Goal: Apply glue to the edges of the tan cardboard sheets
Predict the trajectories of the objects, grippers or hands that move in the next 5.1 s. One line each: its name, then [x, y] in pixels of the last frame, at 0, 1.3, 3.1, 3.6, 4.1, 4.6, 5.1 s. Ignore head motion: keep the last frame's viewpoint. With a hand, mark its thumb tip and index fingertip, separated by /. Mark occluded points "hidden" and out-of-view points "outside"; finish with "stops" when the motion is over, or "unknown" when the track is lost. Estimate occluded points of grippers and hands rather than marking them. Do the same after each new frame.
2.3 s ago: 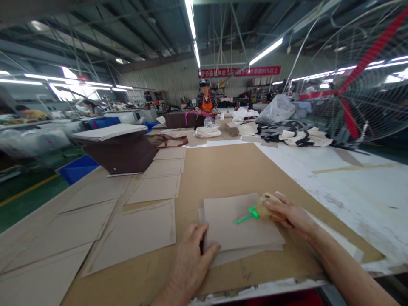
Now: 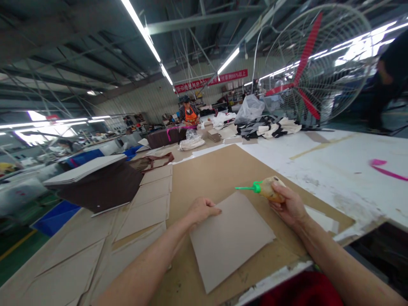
glue bottle with green nozzle: [271, 189] [272, 186] hidden hidden hidden [212, 247] [208, 244]
tan cardboard sheet: [231, 237] [236, 237] [226, 209] [234, 238] stops
left hand: [220, 210]/[216, 212] [252, 229]/[254, 192] [193, 219]/[188, 222] [223, 248]/[238, 248] [234, 254]/[242, 253] stops

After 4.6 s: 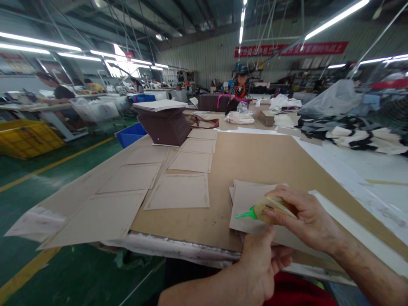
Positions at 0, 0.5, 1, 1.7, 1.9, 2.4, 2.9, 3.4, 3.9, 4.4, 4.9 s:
glue bottle with green nozzle: [270, 209] [266, 205] [265, 194] [263, 178] [261, 186] [274, 177] [296, 182] [333, 192] [369, 237] [352, 212] [393, 260]
right hand: [265, 210]/[265, 209] [261, 209]/[264, 214] [262, 192]/[262, 197] [261, 176]/[262, 180] [260, 183]/[261, 188] [270, 175]/[272, 180] [291, 180]/[297, 186] [326, 189]/[329, 195] [357, 230]/[351, 231] [345, 210]/[342, 212] [383, 254]/[370, 252]

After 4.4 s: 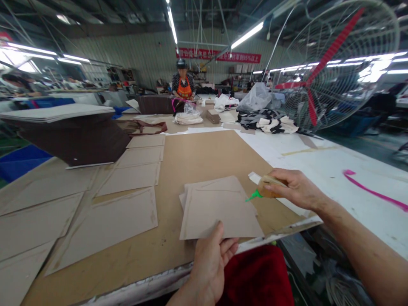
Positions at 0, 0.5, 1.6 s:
glue bottle with green nozzle: [270, 187] [292, 215] [283, 203]
right hand: [265, 187]/[265, 188] [286, 214]/[282, 214] [279, 203]/[278, 203]

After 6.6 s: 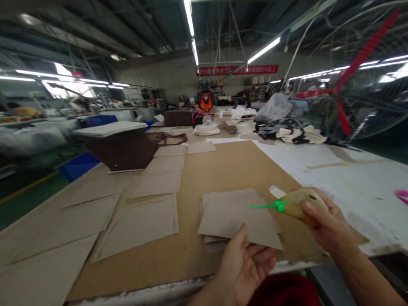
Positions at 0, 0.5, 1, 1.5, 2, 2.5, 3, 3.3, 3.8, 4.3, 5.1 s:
glue bottle with green nozzle: [302, 205] [233, 203] [223, 209] [225, 209] [226, 190] [227, 183] [225, 185] [241, 185] [244, 184] [245, 186] [284, 191]
tan cardboard sheet: [238, 218] [238, 222] [237, 223] [238, 223] [244, 222] [242, 218] [238, 225] stops
left hand: [244, 224]/[261, 232] [247, 230]/[250, 232] [248, 232]/[250, 234] [248, 231]/[250, 235] [248, 232]/[254, 233] [247, 230]/[253, 232] [245, 241]/[250, 242] [246, 241]/[253, 239] stops
right hand: [304, 202]/[298, 194] [230, 203]/[230, 197] [218, 209]/[222, 211] [220, 207]/[224, 210] [222, 188]/[226, 191] [223, 182]/[227, 184] [222, 185]/[227, 187] [236, 185]/[243, 186] [238, 185]/[244, 186] [240, 187]/[244, 186] [279, 191]/[282, 192]

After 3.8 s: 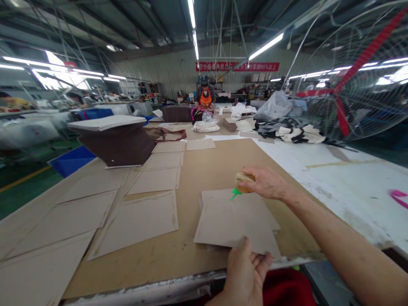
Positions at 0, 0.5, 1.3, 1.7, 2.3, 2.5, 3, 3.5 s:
glue bottle with green nozzle: [244, 182] [245, 185] [284, 190] [289, 199] [287, 195] [309, 227] [309, 220] [325, 238]
right hand: [239, 183]/[245, 184] [241, 185]/[245, 184] [279, 189]/[282, 191] [283, 200]/[282, 199] [280, 195]/[280, 196] [300, 224]/[298, 225] [301, 220]/[298, 218] [321, 242]/[314, 237]

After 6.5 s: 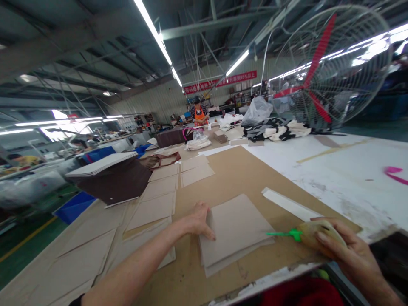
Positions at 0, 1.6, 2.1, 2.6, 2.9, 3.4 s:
glue bottle with green nozzle: hidden hidden [349, 232] [280, 217] [234, 223] [218, 231]
tan cardboard sheet: [235, 228] [228, 232] [241, 235] [234, 233] [230, 232] [235, 242]
left hand: [215, 241]/[210, 214] [222, 244]/[219, 234] [237, 245]/[243, 246] [237, 238]/[253, 239] [242, 238]/[260, 239] [246, 238]/[259, 238]

